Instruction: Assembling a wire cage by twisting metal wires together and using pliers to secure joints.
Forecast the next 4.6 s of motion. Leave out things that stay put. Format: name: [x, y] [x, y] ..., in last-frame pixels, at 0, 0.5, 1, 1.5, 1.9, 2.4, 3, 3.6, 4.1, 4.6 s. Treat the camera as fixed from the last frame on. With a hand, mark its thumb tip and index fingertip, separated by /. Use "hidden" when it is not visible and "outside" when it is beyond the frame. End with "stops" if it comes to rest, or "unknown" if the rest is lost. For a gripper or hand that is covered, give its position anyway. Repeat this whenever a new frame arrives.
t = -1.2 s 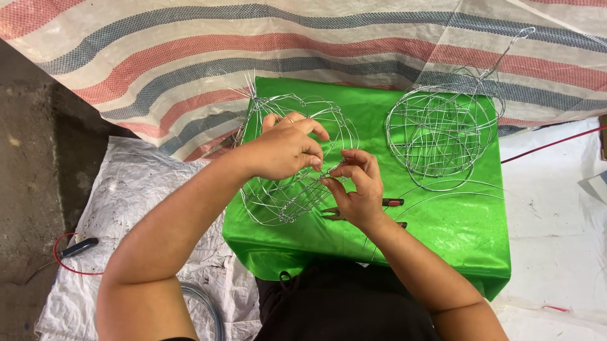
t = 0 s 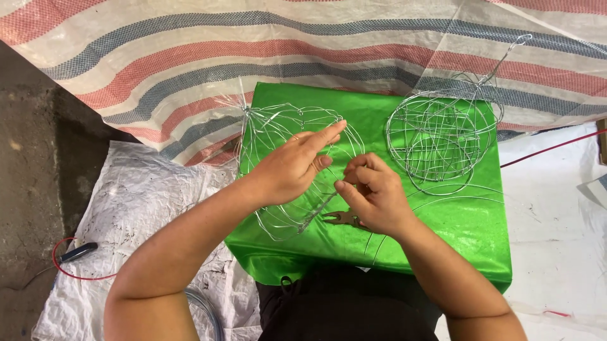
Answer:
silver wire cage with loose top ends: [299, 166] [303, 166] [302, 164] [304, 164] [284, 158] [277, 162] [283, 153] [340, 158] [339, 166] [342, 167]
left hand: [329, 158]/[341, 125] [345, 164]/[330, 170] [339, 168]/[334, 168] [340, 167]/[336, 172] [331, 176]/[316, 176] [310, 144]/[334, 133] [322, 190]/[352, 175] [367, 216]/[366, 164] [364, 222]/[355, 179] [371, 216]/[367, 166]
right hand: [338, 182]/[344, 188] [349, 183]/[359, 199] [357, 189]/[357, 178] [358, 183]/[362, 173] [353, 181]/[352, 177] [343, 168]/[329, 166] [367, 154]/[352, 140] [375, 186]/[367, 181] [372, 192]/[373, 185] [376, 189]/[375, 187]

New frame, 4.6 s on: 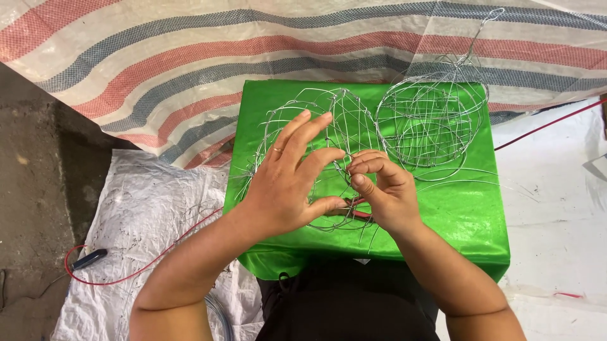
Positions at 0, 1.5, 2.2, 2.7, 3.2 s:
silver wire cage with loose top ends: [319, 157] [319, 162] [325, 168] [320, 170] [316, 166]
left hand: [349, 204]/[340, 155] [352, 189]/[349, 161] [357, 192]/[353, 171] [318, 177]/[330, 161] [318, 194]/[321, 168]
right hand: [355, 177]/[353, 175] [354, 181]/[356, 172] [364, 186]/[361, 177] [365, 188]/[370, 162] [367, 182]/[367, 161]

